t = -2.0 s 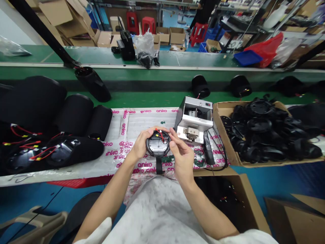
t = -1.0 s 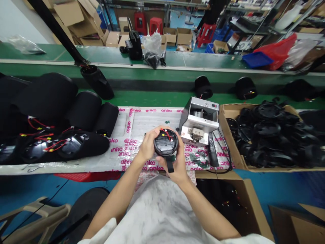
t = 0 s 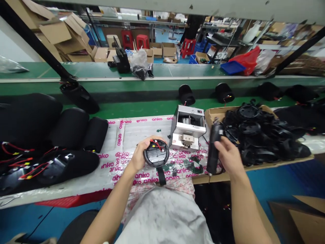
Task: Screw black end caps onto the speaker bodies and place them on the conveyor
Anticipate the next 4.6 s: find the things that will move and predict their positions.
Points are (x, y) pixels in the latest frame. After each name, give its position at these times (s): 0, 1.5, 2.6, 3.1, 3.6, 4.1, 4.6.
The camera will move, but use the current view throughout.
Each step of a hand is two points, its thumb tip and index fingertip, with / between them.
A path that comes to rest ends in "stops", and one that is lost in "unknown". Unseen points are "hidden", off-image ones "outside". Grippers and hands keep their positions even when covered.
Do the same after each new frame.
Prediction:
black electric screwdriver: (214, 148) (212, 113) hidden hidden (219, 111) (218, 131) (212, 121)
left hand: (151, 140)/(165, 143) (156, 137)/(169, 144) (156, 137)/(170, 144) (155, 137)/(167, 149) (152, 143)/(161, 141) (171, 163)/(150, 142) (172, 165)/(152, 142)

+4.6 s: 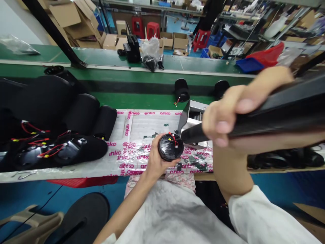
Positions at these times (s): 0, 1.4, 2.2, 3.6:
black electric screwdriver: (264, 114) (249, 96) (259, 124) (259, 122)

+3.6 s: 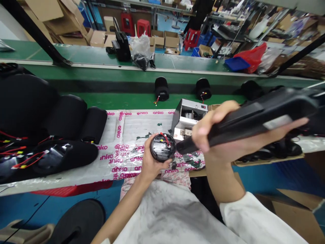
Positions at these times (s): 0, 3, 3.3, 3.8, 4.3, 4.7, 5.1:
black speaker body with strapped end cap: (162, 147) (161, 151) (165, 149) (118, 77) (120, 75) (110, 82) (110, 82)
black electric screwdriver: (246, 121) hidden (250, 131) (215, 152) (214, 146) (214, 155) (214, 155)
black cylindrical speaker body: (161, 89) (161, 89) (161, 89) (161, 89) (161, 89) (168, 82) (189, 89)
left hand: (172, 159)/(154, 136) (161, 128)/(167, 136) (169, 166)/(160, 135) (127, 83)/(106, 70) (134, 82)/(121, 67) (152, 94)/(139, 82) (146, 104)/(138, 80)

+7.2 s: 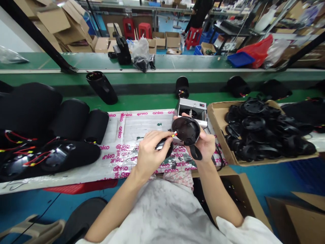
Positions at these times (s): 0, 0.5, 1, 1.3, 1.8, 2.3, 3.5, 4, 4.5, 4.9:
black cylindrical speaker body: (164, 146) (164, 146) (165, 145) (164, 145) (162, 146) (163, 147) (164, 150) (155, 149) (161, 149) (162, 149)
black end cap with strap: (186, 130) (186, 133) (187, 137) (185, 139) (185, 134) (182, 132) (184, 134) (167, 145) (162, 147) (163, 148)
left hand: (171, 137)/(174, 136) (172, 137)/(176, 137) (173, 136)/(176, 140) (173, 138)/(174, 144) (175, 135)/(175, 140) (172, 134)/(173, 137) (170, 140)/(173, 141) (158, 138)/(161, 136) (154, 136)/(165, 132) (151, 148)/(155, 137)
right hand: (200, 131)/(185, 115) (196, 140)/(187, 119) (197, 147)/(189, 123) (193, 149)/(189, 124) (196, 140)/(186, 124) (193, 135)/(180, 127) (197, 138)/(185, 134) (166, 159)/(172, 131) (171, 147)/(173, 129) (174, 145)/(174, 139)

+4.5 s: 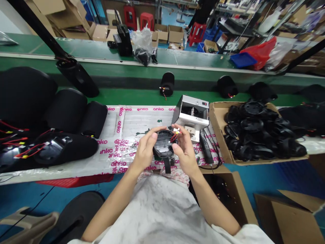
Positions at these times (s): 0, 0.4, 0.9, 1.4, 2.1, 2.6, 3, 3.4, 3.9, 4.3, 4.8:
black electric screwdriver: (206, 148) (206, 148) (206, 148) (206, 148) (206, 148) (206, 148) (206, 148) (205, 143) (226, 140) (280, 132) (221, 121)
black cylindrical speaker body: (162, 146) (171, 144) (173, 142) (167, 147) (171, 157) (169, 156) (172, 151) (175, 150) (188, 148) (187, 144) (165, 144)
black end cap with strap: (164, 144) (171, 142) (173, 141) (167, 146) (171, 156) (169, 154) (172, 150) (175, 150) (188, 147) (187, 144) (166, 143)
left hand: (156, 132)/(167, 129) (152, 144)/(157, 134) (149, 138)/(158, 131) (149, 142)/(154, 134) (156, 132)/(168, 133) (151, 148)/(153, 138) (158, 128)/(162, 131) (160, 129)/(171, 136) (164, 131)/(174, 139) (167, 130)/(175, 139) (167, 130)/(175, 140)
right hand: (172, 144)/(176, 126) (176, 142)/(175, 136) (174, 145)/(174, 141) (172, 144)/(172, 137) (173, 144)/(170, 136) (174, 144)/(171, 136) (173, 142)/(171, 137) (206, 132)/(200, 133) (222, 136)/(222, 134) outside/(271, 131) (276, 114)/(206, 120)

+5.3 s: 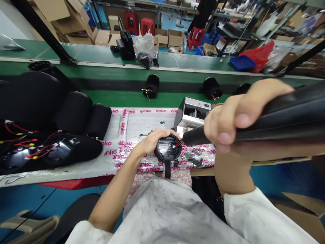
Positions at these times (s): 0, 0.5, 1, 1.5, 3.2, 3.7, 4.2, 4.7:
black electric screwdriver: (264, 119) (253, 113) (244, 106) (234, 98) hidden (233, 108) (201, 93) (260, 97)
black cylindrical speaker body: (168, 148) (166, 142) (164, 138) (164, 135) (174, 151) (166, 148) (165, 150) (170, 149)
black end cap with strap: (168, 147) (166, 142) (164, 138) (164, 135) (174, 150) (166, 147) (165, 150) (170, 149)
black cylindrical speaker body: (151, 86) (151, 86) (151, 86) (151, 86) (122, 121) stops
left hand: (171, 132)/(179, 141) (171, 131)/(179, 140) (171, 131)/(173, 143) (171, 131)/(176, 142) (129, 125)/(115, 108) (160, 151)/(157, 139) (172, 158)/(158, 140) (178, 161)/(156, 139)

